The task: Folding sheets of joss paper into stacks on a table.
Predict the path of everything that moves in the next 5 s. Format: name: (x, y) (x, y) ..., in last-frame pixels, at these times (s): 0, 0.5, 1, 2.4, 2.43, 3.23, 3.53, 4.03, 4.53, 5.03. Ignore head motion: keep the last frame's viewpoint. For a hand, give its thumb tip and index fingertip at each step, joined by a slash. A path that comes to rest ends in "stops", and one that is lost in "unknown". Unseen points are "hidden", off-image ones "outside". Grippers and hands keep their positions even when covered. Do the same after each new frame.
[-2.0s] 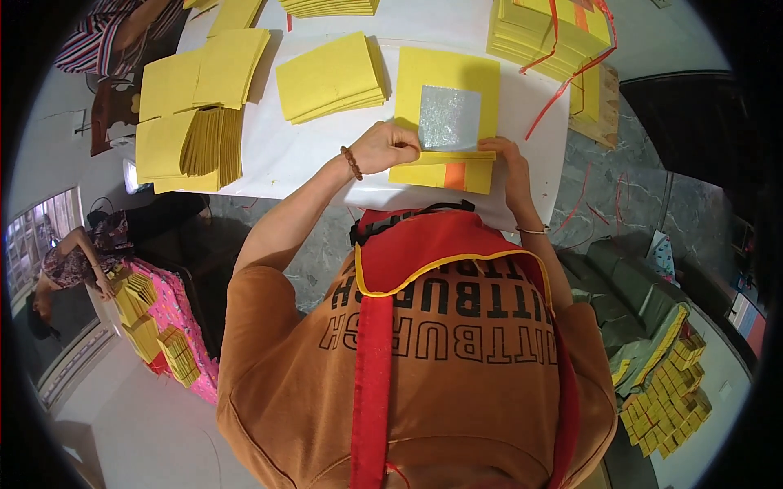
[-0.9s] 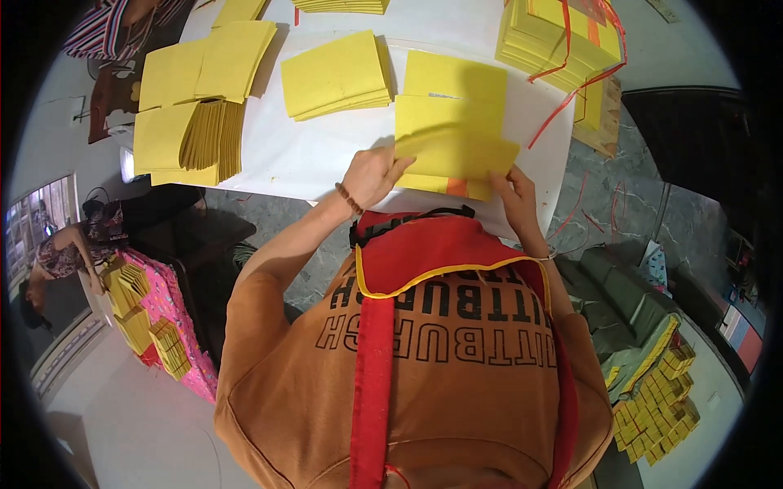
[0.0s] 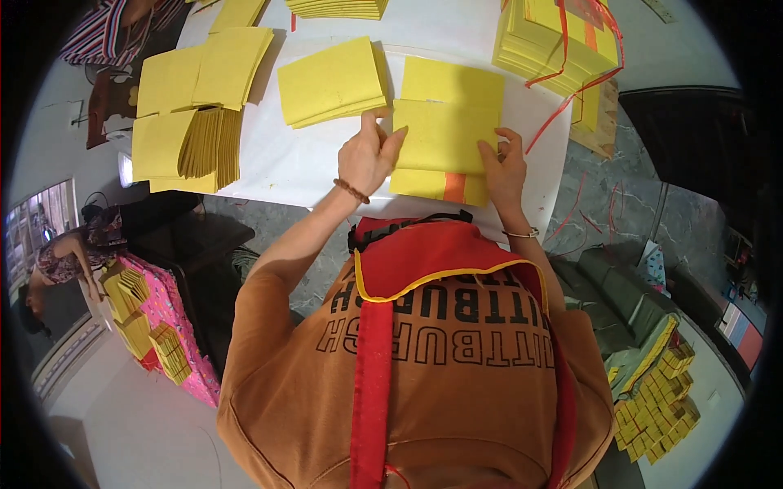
yellow joss paper sheet with silver foil: (445, 138) (445, 139) (445, 140) (327, 75) stops
yellow joss paper sheet with silver foil: (451, 81) (451, 81) (451, 81) (451, 81) (451, 81) (450, 123) (449, 123) (453, 127) (451, 149) (447, 138)
left hand: (405, 135)/(392, 127) (452, 164)/(453, 130) (444, 172)/(457, 140) (370, 144)/(389, 105) (387, 156)/(405, 119) (415, 158)/(414, 158) (413, 159)/(413, 162) (398, 148)/(416, 133) (406, 167)/(403, 161) (406, 143)/(395, 151)
right hand: (482, 145)/(496, 132) (475, 156)/(487, 138) (478, 171)/(478, 147) (473, 171)/(478, 159) (473, 171)/(478, 159) (498, 153)/(486, 149) (497, 154)/(487, 148) (489, 160)/(488, 149) (488, 167)/(486, 161) (486, 147)/(500, 131)

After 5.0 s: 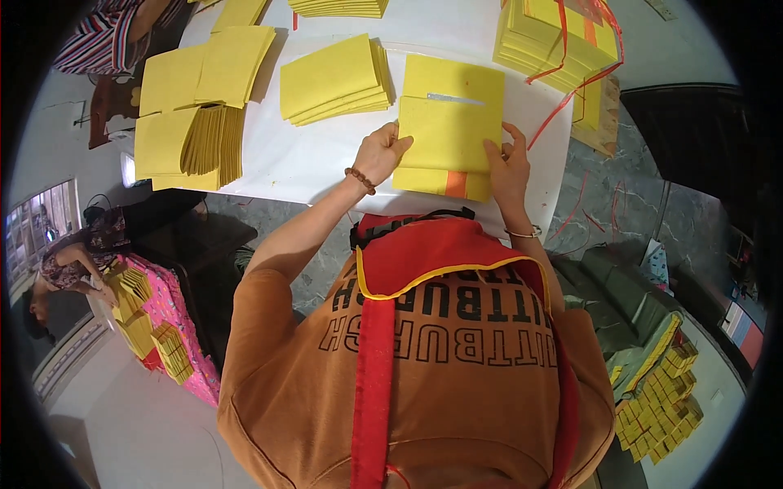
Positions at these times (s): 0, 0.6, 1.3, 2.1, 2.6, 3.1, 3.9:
yellow joss paper sheet with silver foil: (449, 134) (449, 135) (448, 138) (334, 58) (335, 74) (335, 74) (329, 69)
yellow joss paper sheet with silver foil: (454, 78) (454, 78) (454, 78) (454, 78) (454, 78) (454, 78) (452, 126)
left hand: (408, 140)/(398, 148) (455, 155)/(461, 131) (449, 168)/(457, 141) (317, 93)/(334, 60) (326, 109)/(341, 82) (329, 117)/(341, 79) (422, 189)/(424, 173)
right hand: (488, 143)/(502, 127) (487, 142)/(498, 131) (448, 195)/(461, 160) (529, 151)/(514, 140) (509, 152)/(497, 145) (494, 154)/(493, 144) (490, 150)/(483, 148)

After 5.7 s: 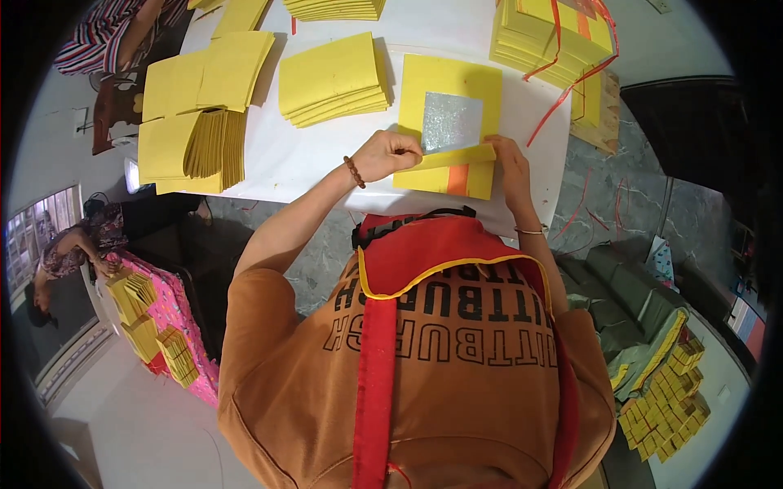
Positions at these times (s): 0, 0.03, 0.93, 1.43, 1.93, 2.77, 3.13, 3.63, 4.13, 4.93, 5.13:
yellow joss paper sheet with silver foil: (450, 120) (450, 120) (449, 154) (449, 135) (448, 133) (447, 137) (449, 135) (454, 130) (328, 79) (334, 76) hidden
left hand: (417, 160)/(418, 163) (416, 158)/(418, 162) (397, 168)/(396, 166) (405, 135)/(396, 141) (403, 130)/(395, 137) (452, 145)/(458, 132) (448, 157)/(455, 134) (434, 150)/(452, 122) (315, 107)/(327, 84) (330, 94)/(331, 84) (323, 91)/(295, 68)
right hand: (499, 145)/(486, 145) (497, 148)/(487, 146) (489, 190)/(486, 179) (487, 149)/(493, 139) (485, 146)/(494, 134) (488, 153)/(494, 145) (453, 196)/(455, 163) (543, 145)/(523, 130) (474, 113)/(463, 110) (391, 145)/(396, 134) (389, 136)/(395, 127)

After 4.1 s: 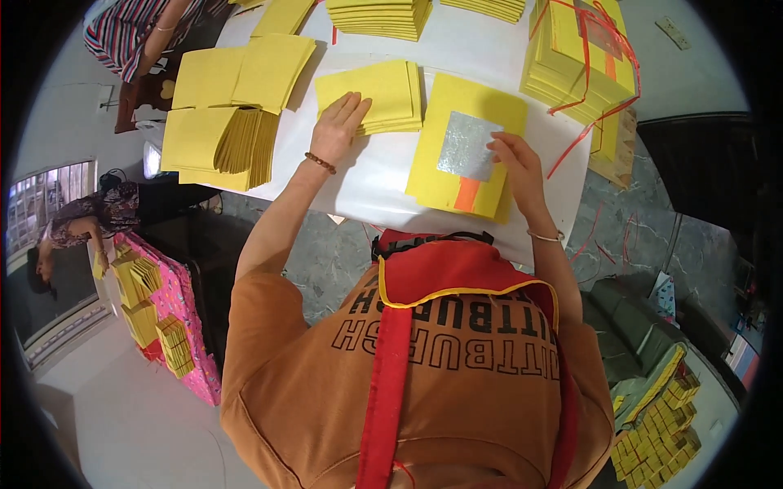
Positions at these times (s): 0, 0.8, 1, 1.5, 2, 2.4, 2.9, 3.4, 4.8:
stack of folded yellow joss paper: (369, 100) (372, 98) (374, 100) (372, 103) (366, 109) (364, 102) (389, 75) (451, 96) (431, 110)
left hand: (350, 119)/(364, 98) (367, 108)/(368, 98) (359, 104)/(333, 78) (359, 109)/(326, 100) (346, 112)/(333, 101) (357, 137)/(312, 91) (351, 106)/(293, 62) (403, 86)/(400, 56) (405, 83)/(379, 81)
right hand: (502, 143)/(491, 138) (420, 165)/(426, 154) (419, 156)/(426, 147) (399, 107)/(419, 84) (396, 110)/(412, 82) (400, 115)/(400, 65) (423, 76)/(421, 54) (480, 118)/(458, 109) (468, 121)/(440, 115)

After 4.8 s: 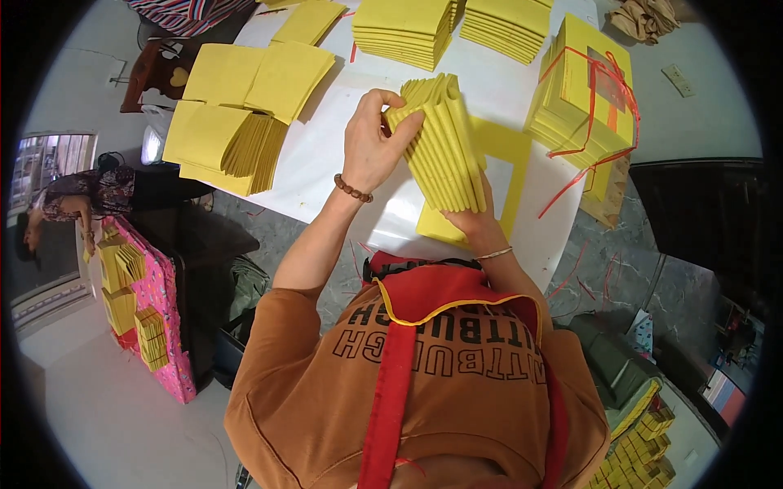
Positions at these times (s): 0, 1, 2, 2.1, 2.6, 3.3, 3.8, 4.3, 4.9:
stack of folded yellow joss paper: (440, 143) (380, 95) stops
left hand: (422, 116)/(397, 109) (352, 99)/(345, 97) (444, 207)/(442, 178) (449, 231)/(464, 204) (457, 210)/(455, 207) (454, 201)/(452, 201) (449, 240)/(477, 228) (445, 243)/(470, 224) (449, 236)/(464, 224)
right hand: (473, 157)/(446, 147) (480, 108)/(477, 101) (527, 211)/(521, 191) (530, 212)/(521, 194) (526, 217)/(504, 207) (519, 218)/(504, 208) (502, 223)/(500, 209) stops

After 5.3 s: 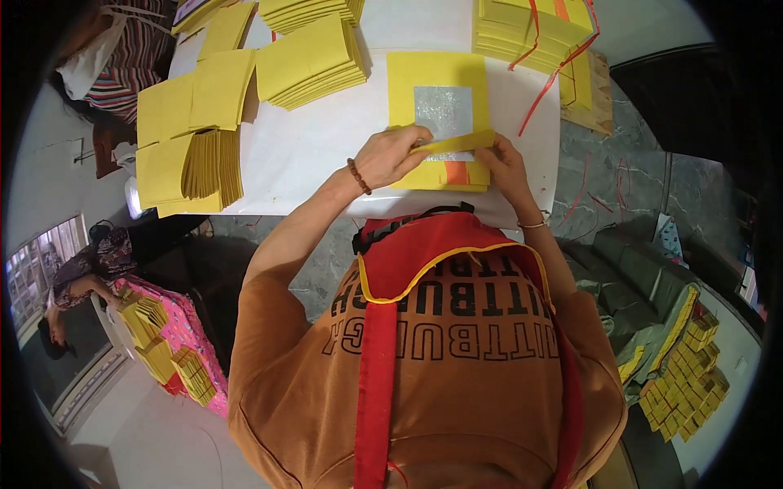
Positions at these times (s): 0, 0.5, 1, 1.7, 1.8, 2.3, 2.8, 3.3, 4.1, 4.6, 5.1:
stack of folded yellow joss paper: (311, 62) (311, 62) (311, 62) (311, 62) (311, 62) (311, 62) (311, 62) (311, 62) (315, 70) (314, 81) (310, 73)
yellow joss paper sheet with silver foil: (440, 114) (442, 142) (444, 125) (442, 123) (439, 126) (441, 125) (450, 100) (309, 58) hidden hidden hidden
left hand: (422, 156)/(423, 143) (388, 161)/(412, 154) (400, 128)/(390, 136) (441, 135)/(442, 104) (449, 147)/(452, 115) (445, 163)/(455, 130) (420, 111)/(442, 84) (314, 83)/(319, 56) (296, 81)/(296, 79) (301, 96)/(286, 83) (303, 109)/(264, 73)
right hand: (480, 151)/(476, 138) (484, 165)/(482, 145) (477, 148)/(480, 134) (475, 139)/(484, 121) (471, 142)/(482, 124) (475, 138)/(491, 113) (493, 142)/(495, 126) (491, 124)/(494, 109) (342, 69)/(367, 36) (339, 82)/(343, 46) (348, 87)/(360, 20)

